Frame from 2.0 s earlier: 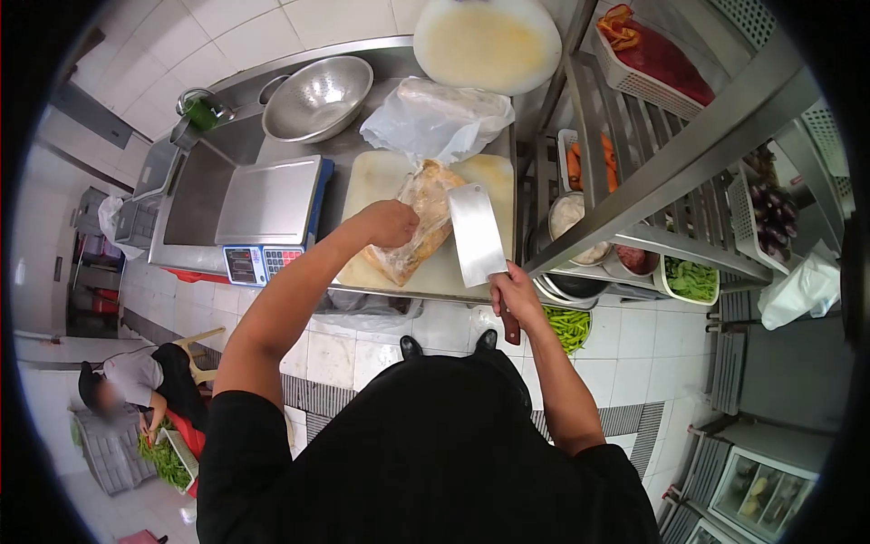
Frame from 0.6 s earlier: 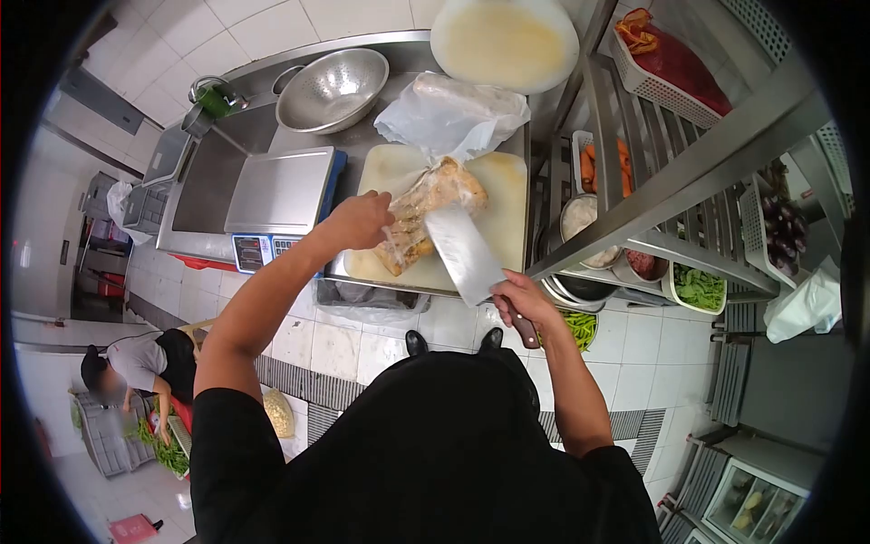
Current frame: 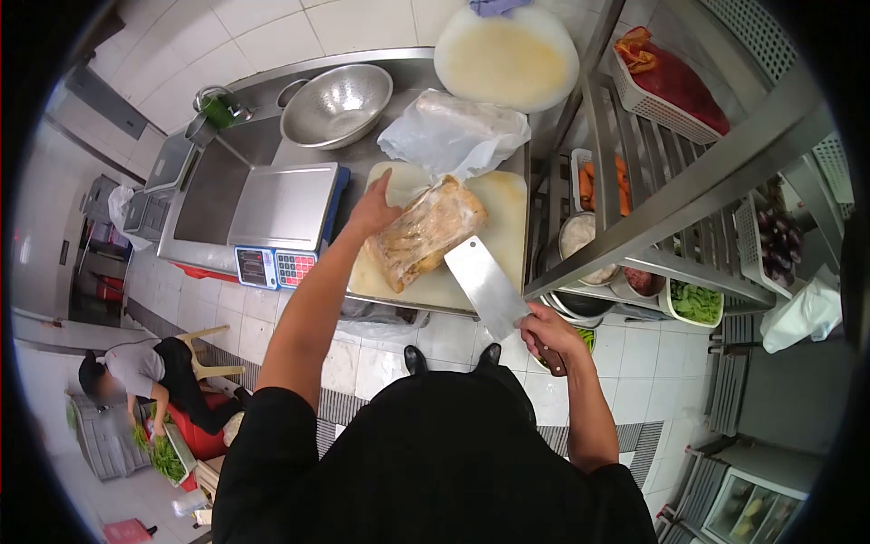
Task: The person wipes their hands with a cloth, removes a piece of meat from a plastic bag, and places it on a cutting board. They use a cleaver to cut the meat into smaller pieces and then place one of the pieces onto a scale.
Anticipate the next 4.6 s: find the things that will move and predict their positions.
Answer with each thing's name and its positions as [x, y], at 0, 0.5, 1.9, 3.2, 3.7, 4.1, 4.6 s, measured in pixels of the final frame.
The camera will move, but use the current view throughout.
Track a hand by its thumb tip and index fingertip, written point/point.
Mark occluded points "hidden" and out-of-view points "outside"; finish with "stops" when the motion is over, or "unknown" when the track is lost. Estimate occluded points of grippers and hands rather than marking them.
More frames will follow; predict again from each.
cleaver with wooden handle: [495, 296] [495, 293] [482, 278] [510, 278] stops
orange-skinned pork belly slab: [427, 233] [428, 237] [413, 222] [475, 209] stops
clear plastic meat wrapper: [416, 222] [423, 221] [405, 219] [364, 85] [463, 213] [433, 198] [396, 182]
left hand: [396, 196]/[387, 178] [397, 178]/[398, 181] [365, 201]/[368, 205] [317, 35]/[326, 50] [446, 223]/[440, 194] [417, 170]/[413, 154] [396, 154]/[394, 152]
right hand: [517, 323]/[512, 323] [509, 316]/[508, 316] [492, 297]/[494, 299] [513, 280]/[512, 283] [515, 283]/[516, 285] stops

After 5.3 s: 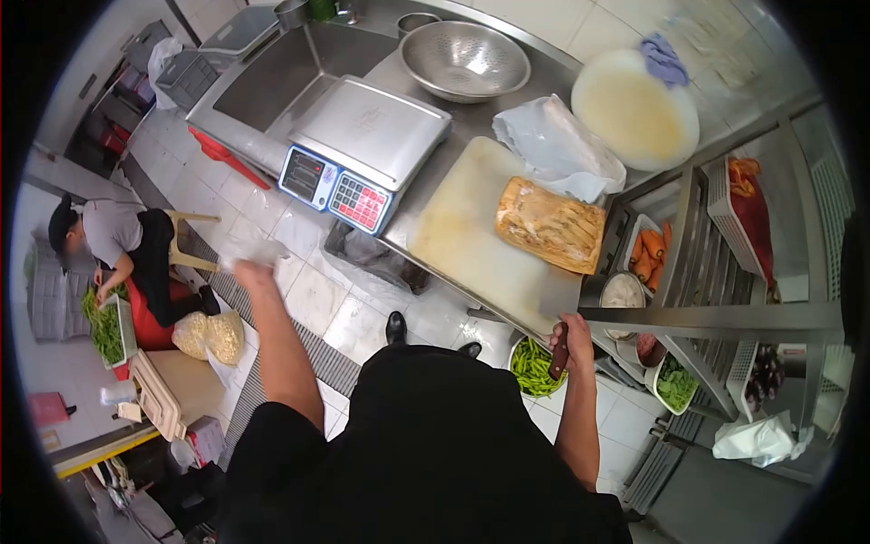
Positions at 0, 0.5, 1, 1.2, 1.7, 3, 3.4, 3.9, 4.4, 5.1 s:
cleaver with wooden handle: [559, 302] [558, 301] [585, 310] [579, 308] [568, 291] [586, 276] [583, 254] [579, 286] [573, 301] [567, 299]
orange-skinned pork belly slab: [551, 226] [551, 226] [549, 227] [547, 226] [537, 204] [536, 206] [548, 191] [516, 206] stops
small clear plastic film: hidden hidden hidden hidden hidden hidden hidden [530, 214] [538, 165] [317, 269]
left hand: [242, 255]/[243, 247] [344, 242]/[345, 249] [518, 199]/[508, 192] [526, 214]/[520, 204] [507, 211]/[495, 191] [515, 212]/[509, 198] [512, 210]/[512, 174] [482, 211]/[496, 200] [515, 89]/[522, 90] [275, 261]/[281, 257]
right hand: [563, 312]/[563, 316] [560, 315]/[560, 321] [583, 332]/[581, 332] [577, 324]/[575, 326] [568, 314]/[565, 315] [582, 298]/[581, 300] [581, 275]/[580, 278] [575, 306]/[574, 309] [569, 323]/[567, 324] [568, 323]/[568, 325]

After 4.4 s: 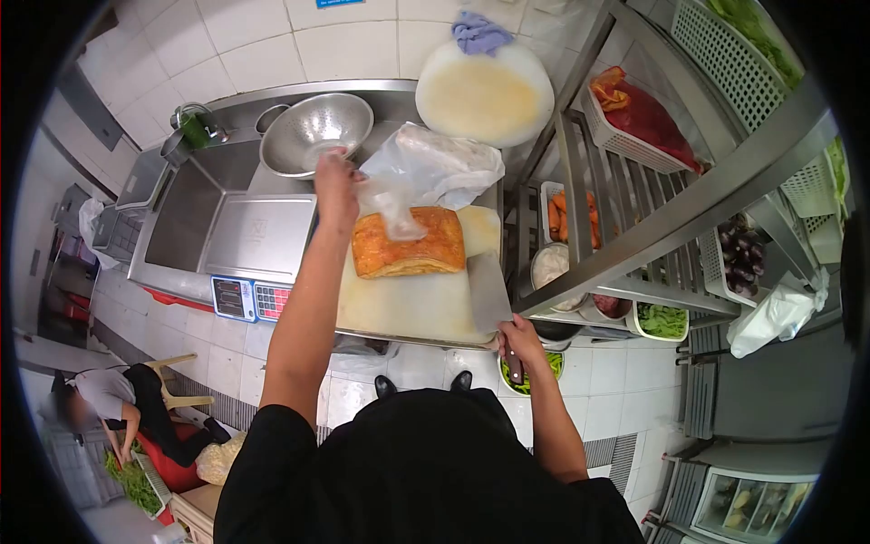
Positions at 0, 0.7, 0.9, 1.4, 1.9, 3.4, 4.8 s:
cleaver with wooden handle: [492, 302] [486, 302] [482, 303] [482, 309] [493, 306] [421, 186] [479, 268]
orange-skinned pork belly slab: [409, 242] [409, 242] [409, 242] [409, 242] [409, 242] [397, 259] [410, 269]
small clear plastic film: [387, 204] [279, 368] [297, 344] hidden hidden hidden hidden
left hand: [336, 153]/[343, 149] [243, 375]/[247, 370] [272, 344]/[275, 341] [309, 365]/[298, 353] [356, 225]/[356, 217] [433, 314]/[437, 297] [367, 291]/[355, 274]
right hand: [497, 323]/[498, 324] [496, 324]/[499, 325] [492, 325]/[495, 326] [493, 331]/[495, 333] [501, 328]/[501, 330] [445, 213]/[450, 204] [498, 299]/[506, 299]

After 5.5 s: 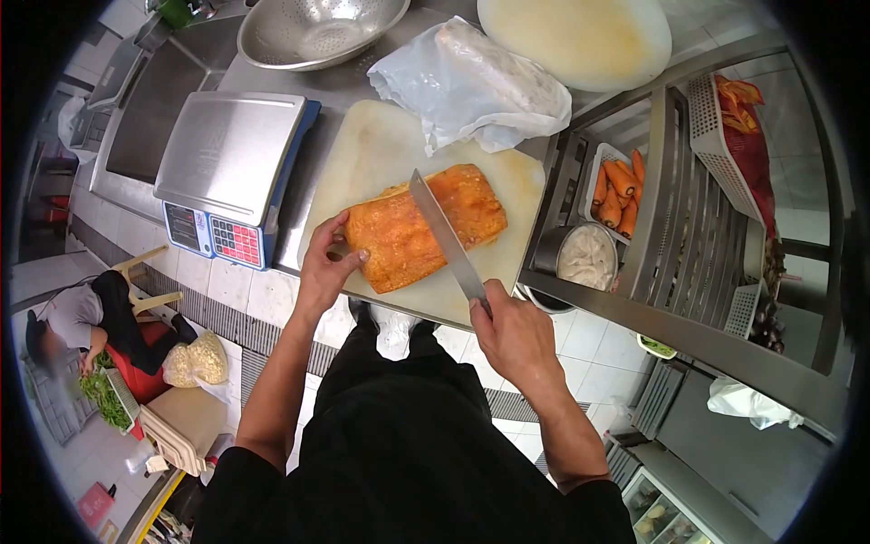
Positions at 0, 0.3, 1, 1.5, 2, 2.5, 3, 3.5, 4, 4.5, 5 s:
cleaver with wooden handle: [453, 249] [449, 249] [435, 234] [434, 232] [413, 208] [426, 217] [434, 232] [432, 234] [449, 270] [474, 197] [481, 265]
orange-skinned pork belly slab: [421, 228] [419, 228] [417, 230] [413, 233] [409, 231] [418, 232] [425, 230] [425, 230] [436, 246] [393, 252] [400, 253]
left hand: [366, 256]/[347, 214] [375, 235]/[360, 204] [401, 213]/[392, 194] [401, 212]/[393, 194] [400, 211]/[392, 196] [402, 210]/[395, 196] [455, 163]/[466, 149] [472, 161]/[479, 143] [474, 193]/[474, 173] [404, 255]/[410, 209] [383, 282]/[359, 230]
right hand: [478, 304]/[492, 305] [475, 305]/[490, 307] [458, 284]/[476, 281] [449, 264]/[467, 258] [440, 249]/[453, 241] [447, 265]/[460, 260] [446, 268]/[455, 266] [446, 269]/[452, 264] [473, 312]/[476, 306] [503, 234]/[508, 230] [495, 299]/[505, 292]

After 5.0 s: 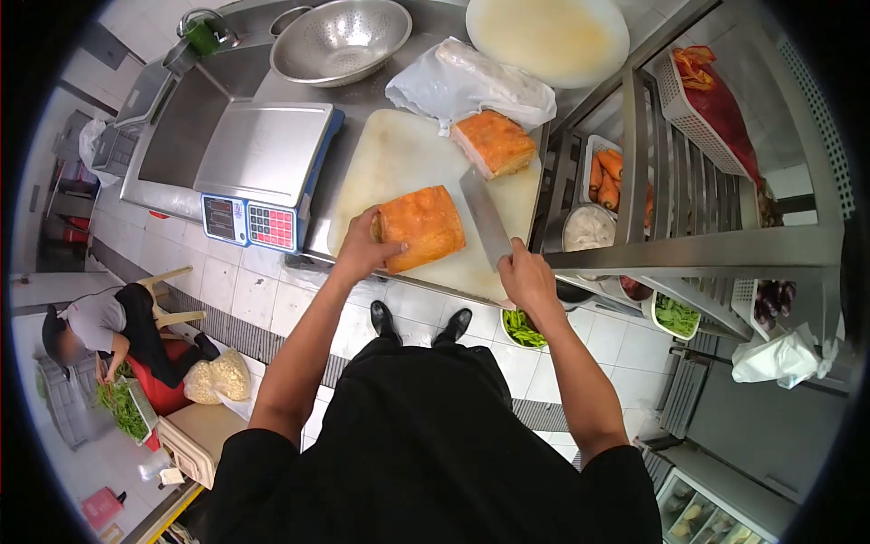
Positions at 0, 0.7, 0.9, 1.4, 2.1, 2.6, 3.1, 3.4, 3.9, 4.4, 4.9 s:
cleaver with wooden handle: [489, 228] [454, 229] [448, 221] [427, 191] [414, 189] [433, 207] [448, 231] [449, 238] [432, 222] [470, 261] [478, 249]
orange-skinned pork belly slab: [419, 228] [421, 227] [421, 230] [425, 230] [429, 230] [425, 227] [427, 226] [428, 227] [418, 234] [402, 239] [404, 242]
small pork belly chunk: hidden hidden hidden hidden hidden hidden hidden hidden [449, 210] [454, 203] [471, 177]
left hand: [405, 248]/[383, 210] [415, 216]/[402, 195] [415, 217]/[401, 196] [413, 217]/[399, 197] [414, 218]/[399, 201] [414, 216]/[398, 199] [414, 215]/[398, 199] [413, 216]/[398, 201] [414, 215]/[400, 199] [385, 220]/[369, 203] [386, 250]/[402, 202]
right hand: [505, 257]/[514, 252] [481, 257]/[493, 256] [473, 237]/[485, 237] [430, 200]/[455, 210] [434, 204]/[453, 211] [451, 225]/[462, 229] [463, 246]/[473, 251] [458, 259]/[469, 264] [445, 261]/[455, 258] [496, 296]/[503, 293] [497, 283]/[502, 281]

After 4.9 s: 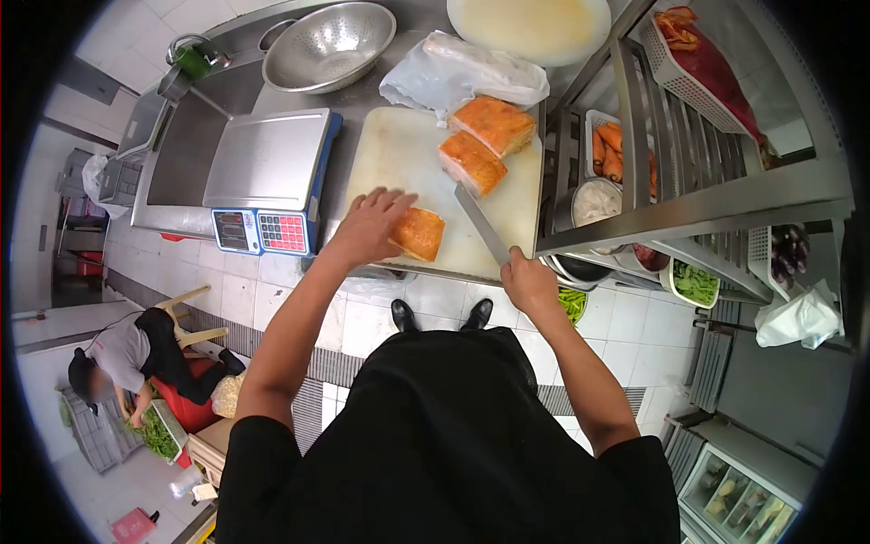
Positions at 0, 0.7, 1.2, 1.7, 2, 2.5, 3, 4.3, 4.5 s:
cleaver with wooden handle: [487, 231] [492, 227] [486, 223] [478, 223] [476, 214] [482, 214] [480, 214] [418, 198] [427, 209]
orange-skinned pork belly slab: [413, 231] [422, 209] [422, 209] [419, 221] [421, 228] [407, 196] [398, 210] [412, 218] [413, 219]
left hand: [396, 241]/[406, 193] [391, 260]/[386, 249] [396, 212]/[398, 197] [403, 210]/[397, 195] [406, 238]/[428, 209] [399, 179]/[412, 185] [392, 198]/[377, 180] [404, 203]/[393, 187] [404, 202]/[392, 187]
right hand: [510, 263]/[514, 261] [515, 260]/[518, 255] [509, 258]/[514, 251] [496, 257]/[506, 256] [495, 248]/[504, 246] [501, 245]/[508, 242] [499, 245]/[505, 238] [454, 229]/[457, 225] [462, 235]/[463, 232]

